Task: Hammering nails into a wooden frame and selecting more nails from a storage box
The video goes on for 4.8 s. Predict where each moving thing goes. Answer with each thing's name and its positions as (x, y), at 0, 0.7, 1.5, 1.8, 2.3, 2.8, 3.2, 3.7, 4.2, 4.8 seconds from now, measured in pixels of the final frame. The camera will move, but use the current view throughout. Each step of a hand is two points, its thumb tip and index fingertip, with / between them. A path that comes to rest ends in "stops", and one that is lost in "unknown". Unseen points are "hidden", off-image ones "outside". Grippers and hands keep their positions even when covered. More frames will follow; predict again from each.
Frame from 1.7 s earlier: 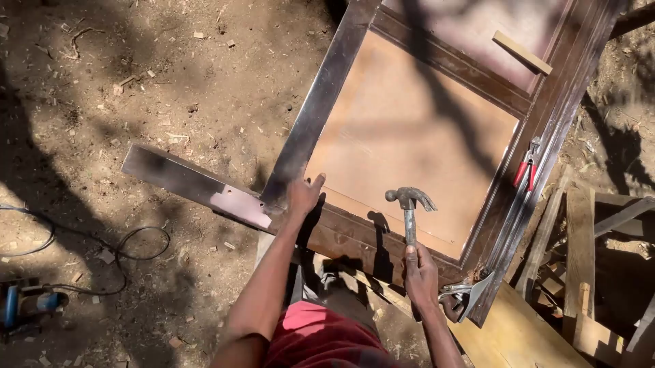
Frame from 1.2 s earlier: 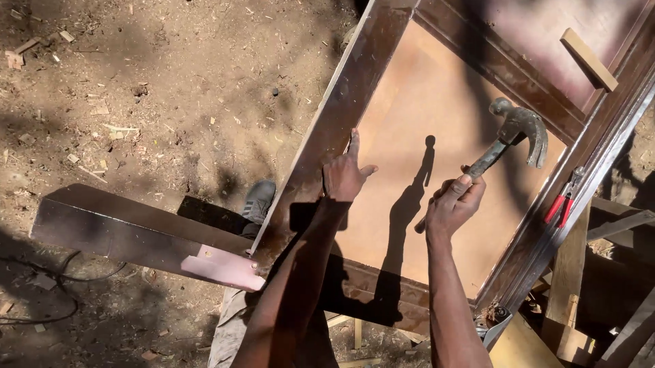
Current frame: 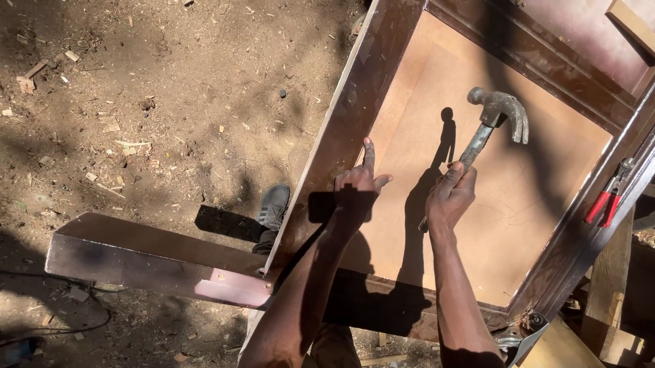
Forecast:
claw hammer: (478, 141) (443, 249) (412, 287) (416, 288) (403, 293) (375, 275) (411, 295) (428, 286) (442, 293) (495, 315)
left hand: (391, 179)/(367, 141) (369, 186)/(375, 146) (364, 181)/(365, 147) (346, 179)/(348, 166) (355, 202)/(356, 170) (333, 230)/(336, 209) (331, 232)/(336, 210) (337, 238)/(340, 217) (343, 238)/(340, 218) (456, 241)/(463, 239)
right hand: (460, 163)/(447, 170) (431, 276)/(421, 280) (404, 318)/(400, 311) (403, 316)/(405, 304) (396, 320)/(393, 318) (369, 300)/(372, 299) (395, 315)/(393, 311) (416, 304)/(404, 312) (439, 313)/(427, 317) (485, 324)/(486, 332)

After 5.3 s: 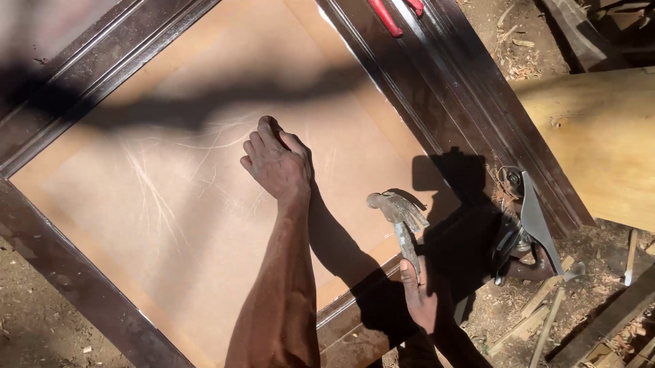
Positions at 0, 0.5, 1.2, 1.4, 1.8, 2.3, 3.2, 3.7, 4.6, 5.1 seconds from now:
claw hammer: (405, 239) (342, 154) (381, 243) (421, 277) (462, 278) (499, 325) (461, 270) (392, 326) outside outside
small bunch of nails: hidden hidden hidden hidden hidden hidden hidden hidden outside (386, 352)
left hand: (278, 134)/(268, 120) (275, 131)/(264, 117) (293, 126)/(274, 119) (286, 130)/(267, 120) (287, 129)/(268, 116) (286, 125)/(267, 115) (292, 133)/(275, 119) (287, 135)/(271, 121) (399, 348)/(409, 335) (373, 323)/(394, 323)
right hand: (405, 271)/(423, 254) (353, 189)/(364, 192) (370, 277)/(356, 276) (409, 311)/(385, 303) (434, 304)/(414, 291) (466, 343)/(443, 312) (438, 294)/(407, 299) (362, 342)/(354, 354) outside outside/(403, 361)

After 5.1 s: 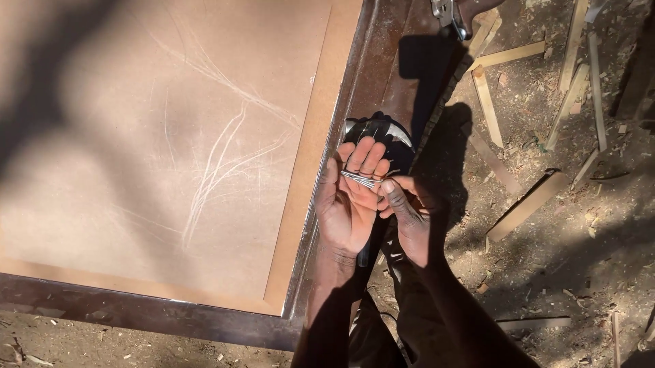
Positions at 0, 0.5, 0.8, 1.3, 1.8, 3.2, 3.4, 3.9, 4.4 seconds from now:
claw hammer: (377, 138) (377, 138) (362, 144) (375, 102) outside (466, 232) (529, 294) outside outside
small bunch of nails: (360, 179) (308, 94) (280, 50) hidden hidden hidden hidden outside outside
single steel nail: hidden (317, 103) (301, 32) (309, 16) (308, 16) (317, 21) (330, 58) hidden hidden
left hand: (329, 162)/(349, 147) (323, 108)/(331, 95) (296, 42)/(302, 44) (302, 34)/(311, 45) (308, 27)/(307, 51) (313, 39)/(313, 56) (324, 74)/(328, 86) outside outside
right hand: (386, 180)/(385, 176) (363, 192)/(377, 191) (359, 213)/(372, 187) (399, 155)/(405, 190) (388, 56)/(378, 52) (461, 258)/(451, 264) (511, 326)/(502, 319) outside outside

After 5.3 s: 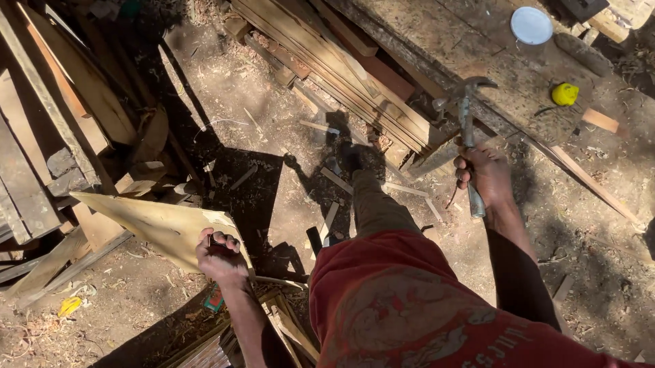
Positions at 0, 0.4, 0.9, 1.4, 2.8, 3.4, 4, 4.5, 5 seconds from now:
claw hammer: (468, 133) outside outside outside stops
left hand: (205, 240)/(207, 233) (234, 195)/(239, 189) outside outside outside outside outside outside outside
right hand: (464, 150)/(462, 151) outside outside outside outside outside outside outside outside

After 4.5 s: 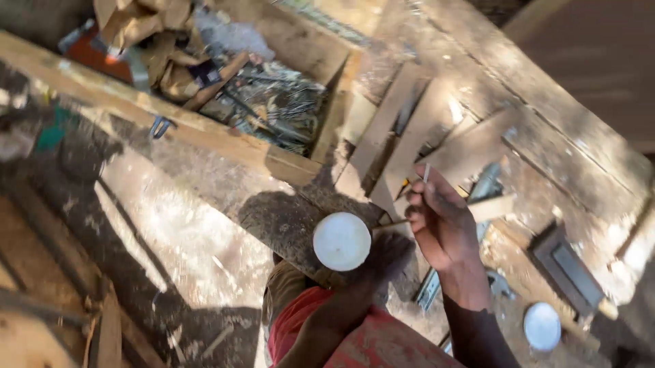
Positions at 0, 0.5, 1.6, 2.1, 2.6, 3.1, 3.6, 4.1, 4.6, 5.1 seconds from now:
few short steel nails: (426, 174) hidden hidden hidden hidden hidden hidden (293, 59) (300, 72) (290, 47)
left hand: (394, 245)/(394, 245) (404, 322)/(394, 321) (131, 86)/(146, 100) (256, 72)/(253, 81) (254, 103)/(235, 97) (245, 103)/(239, 98) (266, 58)/(282, 58) (260, 62)/(285, 47) (232, 91)/(257, 90) (271, 64)/(278, 67)
right hand: (427, 189)/(419, 170) outside outside/(2, 241) (273, 123)/(277, 122) (279, 61)/(276, 51) (298, 98)/(316, 97) (284, 92)/(286, 97) (286, 62)/(287, 63) (292, 73)/(295, 75) (286, 53)/(293, 49)

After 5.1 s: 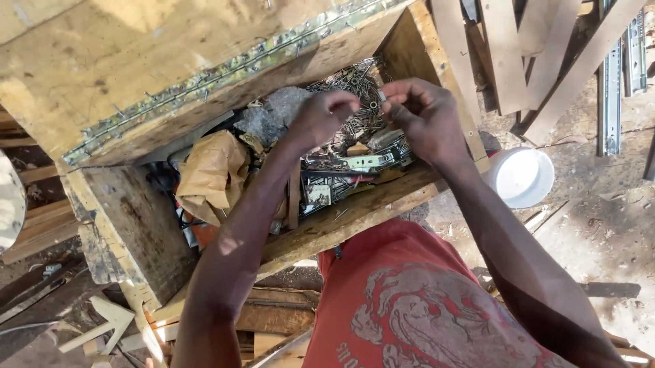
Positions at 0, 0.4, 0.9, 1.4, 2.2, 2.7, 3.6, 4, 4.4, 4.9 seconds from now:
few short steel nails: (382, 96) hidden hidden hidden hidden hidden (438, 171) hidden hidden hidden
handful of steel nails: (353, 87) (353, 87) (353, 87) (309, 107) (319, 94) (348, 105) (356, 153) (362, 160) (363, 163) (362, 165)
crumpled bubble wrap: (274, 112) (257, 113) hidden hidden hidden (262, 115) stops
left hand: (356, 115)/(355, 105) (302, 132)/(302, 132) (286, 128)/(296, 117) (280, 125)/(291, 101) (297, 118)/(302, 102) (316, 133)/(329, 111) (321, 171)/(344, 128) (327, 180)/(356, 137) (334, 187)/(356, 133) (334, 191)/(353, 132)
right hand: (382, 105)/(384, 93) (353, 106)/(334, 104) (363, 84)/(353, 97) (319, 122)/(309, 89) (333, 111)/(328, 98) (370, 141)/(364, 123) (461, 160)/(457, 126) (430, 194)/(426, 166) (429, 220)/(430, 202) (411, 230)/(419, 210)

